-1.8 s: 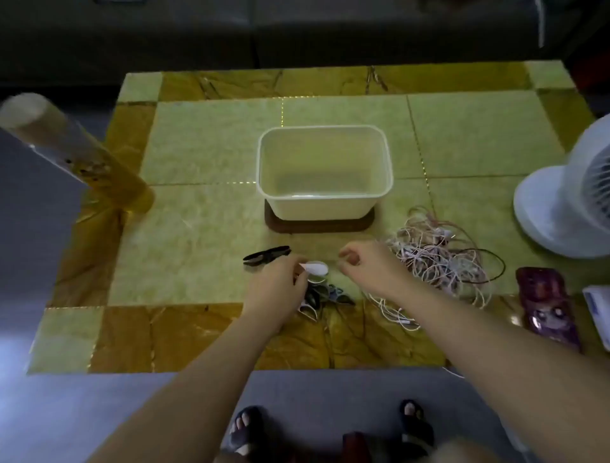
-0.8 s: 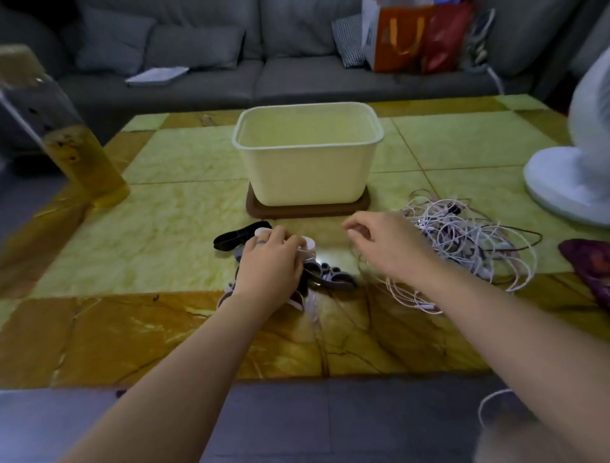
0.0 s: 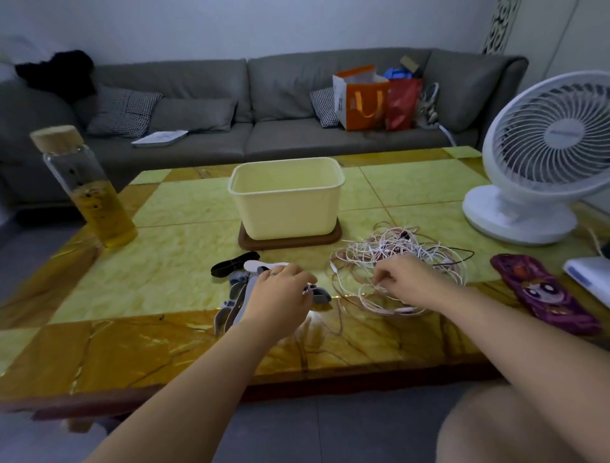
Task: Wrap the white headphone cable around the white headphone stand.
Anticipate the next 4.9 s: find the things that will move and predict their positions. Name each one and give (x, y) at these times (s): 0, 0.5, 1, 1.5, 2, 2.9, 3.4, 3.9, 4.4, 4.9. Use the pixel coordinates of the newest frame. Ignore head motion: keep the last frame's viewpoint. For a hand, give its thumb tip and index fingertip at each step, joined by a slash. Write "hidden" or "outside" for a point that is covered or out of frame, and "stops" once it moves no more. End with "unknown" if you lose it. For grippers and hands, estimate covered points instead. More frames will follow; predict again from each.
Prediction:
white wired earphones: (381, 284) (359, 199) (390, 248) (388, 208) (392, 156) (384, 196) (361, 187) (325, 111) (327, 116) (310, 126)
left hand: (312, 282)/(317, 270) (364, 262)/(353, 228) (364, 290)/(365, 277) (372, 247)/(366, 242) (379, 201)/(382, 199) (331, 211)/(334, 198) (337, 158)/(347, 166) (280, 64)/(293, 66) (308, 108)/(315, 106) (318, 128)/(319, 126)
right hand: (382, 280)/(374, 283) (364, 180)/(360, 178) (392, 247)/(387, 245) (390, 171)/(382, 168) (387, 69)/(381, 61) (379, 146)/(376, 147) (371, 124)/(373, 120) (381, 162)/(381, 166) (326, 141)/(316, 137) (314, 119)/(301, 124)

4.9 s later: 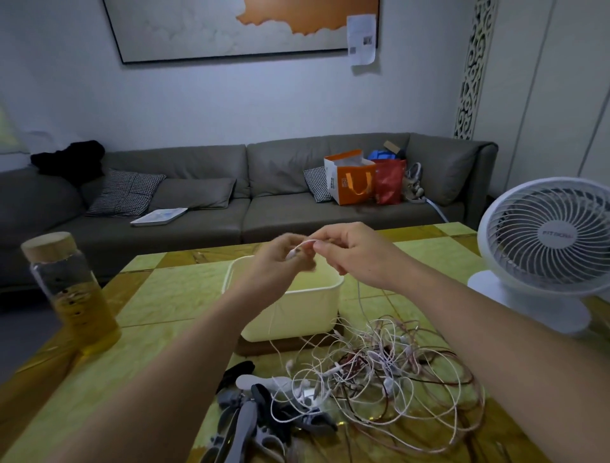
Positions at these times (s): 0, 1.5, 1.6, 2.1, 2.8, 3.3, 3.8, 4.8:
white wired earphones: (307, 244) (346, 216) (348, 225) (292, 242) (299, 237) (278, 255) (266, 243) (279, 311)
left hand: (315, 246)/(316, 241) (358, 253)/(369, 244) (354, 258)/(370, 269) (289, 183)/(310, 190) (251, 232)/(258, 236) (237, 240)/(252, 229) (256, 243)/(271, 234) (242, 380)/(267, 365)
right hand: (311, 241)/(298, 245) (318, 122)/(307, 174) (326, 125)/(314, 175) (298, 262)/(300, 248) (345, 252)/(335, 268) (330, 324)/(339, 313) (273, 251)/(266, 261) (283, 255)/(278, 269)

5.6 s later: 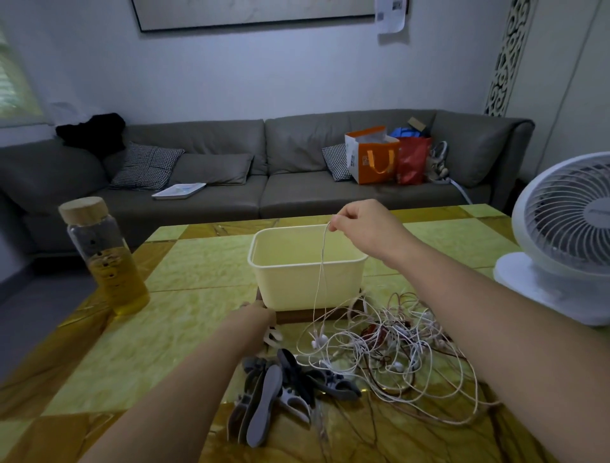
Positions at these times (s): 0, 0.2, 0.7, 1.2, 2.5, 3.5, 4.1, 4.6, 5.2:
white wired earphones: (322, 267) (321, 259) (324, 258) (336, 241) (322, 246) (333, 245) (351, 255) (327, 265) (308, 260)
white clip-shaped headphone stand: (273, 335) (267, 313) (284, 271) (297, 253) (302, 225) (336, 242) (353, 288) (328, 255) (308, 247)
left hand: (259, 334)/(271, 318) (256, 311)/(268, 298) (277, 269)/(284, 272) (286, 247)/(298, 248) (323, 228)/(320, 220) (343, 244)/(340, 238) (360, 292)/(357, 286) (327, 254)/(329, 267) (306, 241)/(312, 254)
right hand: (331, 214)/(328, 227) (325, 197)/(322, 209) (327, 218)/(329, 230) (330, 193)/(332, 201) (307, 213)/(310, 216) (318, 194)/(320, 197) (365, 183)/(364, 187) (360, 235)/(366, 229) (307, 266)/(309, 264)

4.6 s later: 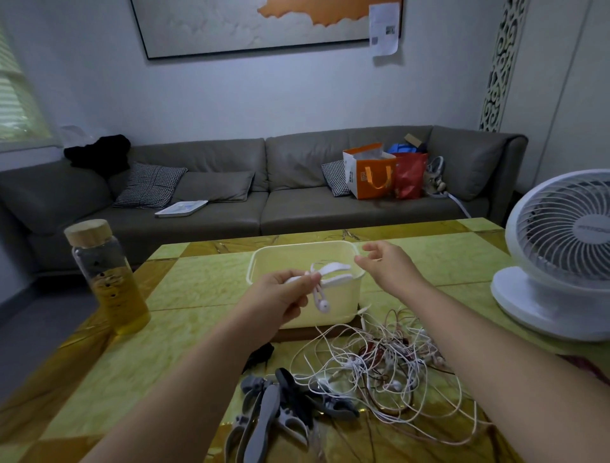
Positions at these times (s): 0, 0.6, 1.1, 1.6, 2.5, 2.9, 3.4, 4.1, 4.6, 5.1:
white wired earphones: (322, 284) (304, 280) (309, 287) (303, 282) (312, 278) (313, 278) (314, 272) (315, 277) (317, 280) (329, 305)
white clip-shaped headphone stand: (320, 277) (302, 268) (305, 267) (301, 269) (310, 266) (308, 266) (309, 265) (314, 267) (314, 268) (321, 297)
left hand: (320, 275)/(323, 286) (301, 261)/(307, 274) (304, 262)/(312, 273) (295, 259)/(303, 271) (311, 268)/(320, 271) (309, 267)/(317, 271) (317, 267)/(318, 269) (316, 266)/(323, 268) (324, 267)/(327, 270) (335, 300)/(337, 305)
right hand: (355, 254)/(360, 247) (302, 286)/(305, 283) (306, 279)/(312, 277) (305, 284)/(305, 277) (315, 280)/(318, 272) (314, 279)/(315, 271) (308, 273)/(317, 273) (322, 278)/(326, 270) (324, 281)/(332, 269) (316, 274)/(303, 269)

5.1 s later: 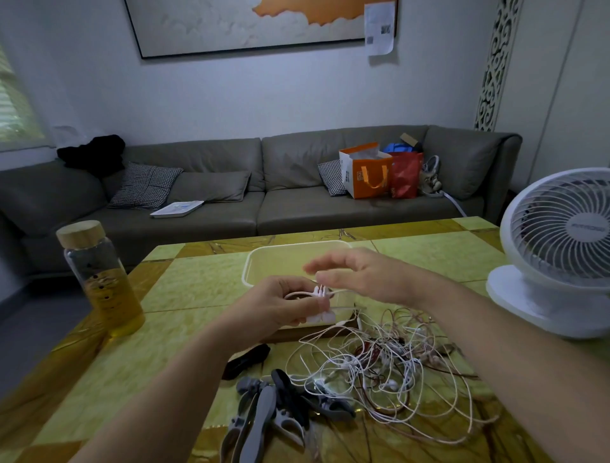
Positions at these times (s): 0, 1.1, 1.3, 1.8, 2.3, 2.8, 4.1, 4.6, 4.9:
white wired earphones: (324, 305) (336, 307) (316, 285) (311, 255) (324, 269) (327, 263) (310, 267) (351, 291) (346, 261)
white clip-shaped headphone stand: (316, 297) (332, 295) (314, 275) (305, 251) (318, 267) (320, 265) (299, 270) (337, 287) (332, 264)
left hand: (330, 300)/(333, 305) (335, 304)/(337, 274) (314, 276)/(327, 269) (307, 247)/(319, 250) (317, 259)/(320, 262) (323, 263)/(326, 261) (301, 263)/(300, 263) (344, 293)/(344, 278) (327, 267)/(343, 261)
right hand: (311, 274)/(298, 269) (318, 288)/(308, 299) (320, 277)/(307, 280) (305, 260)/(309, 256) (319, 271)/(321, 270) (324, 267)/(326, 263) (322, 287)/(323, 301) (337, 240)/(343, 244) (338, 264)/(332, 282)

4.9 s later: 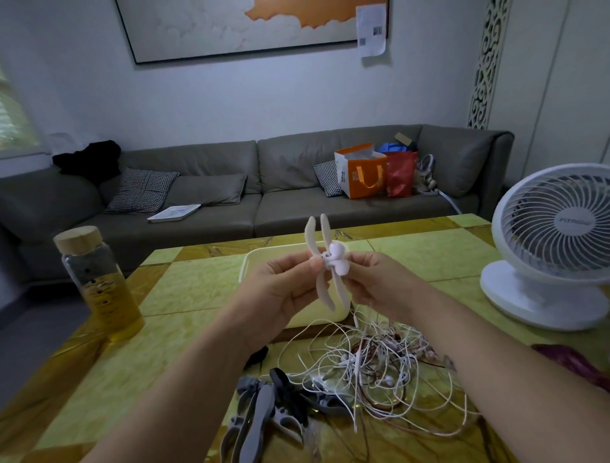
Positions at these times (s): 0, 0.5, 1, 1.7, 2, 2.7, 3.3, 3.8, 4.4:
white wired earphones: (337, 260) (304, 267) (330, 277) (335, 285) (338, 257) (305, 267) (342, 291) (311, 244) (322, 274)
white clip-shaped headphone stand: (324, 263) (292, 268) (318, 275) (321, 279) (325, 255) (296, 267) (329, 286) (304, 250) (310, 269)
left hand: (318, 265)/(335, 260) (295, 268)/(293, 263) (325, 272)/(325, 263) (322, 277)/(332, 265) (316, 264)/(331, 252) (301, 270)/(296, 263) (328, 292)/(337, 277) (300, 254)/(311, 242) (315, 272)/(313, 261)
right hand: (330, 263)/(326, 280) (305, 292)/(301, 302) (326, 241)/(331, 240) (333, 233)/(337, 242) (322, 256)/(312, 270) (303, 264)/(305, 282) (333, 238)/(342, 258) (315, 256)/(319, 292) (305, 262)/(321, 275)

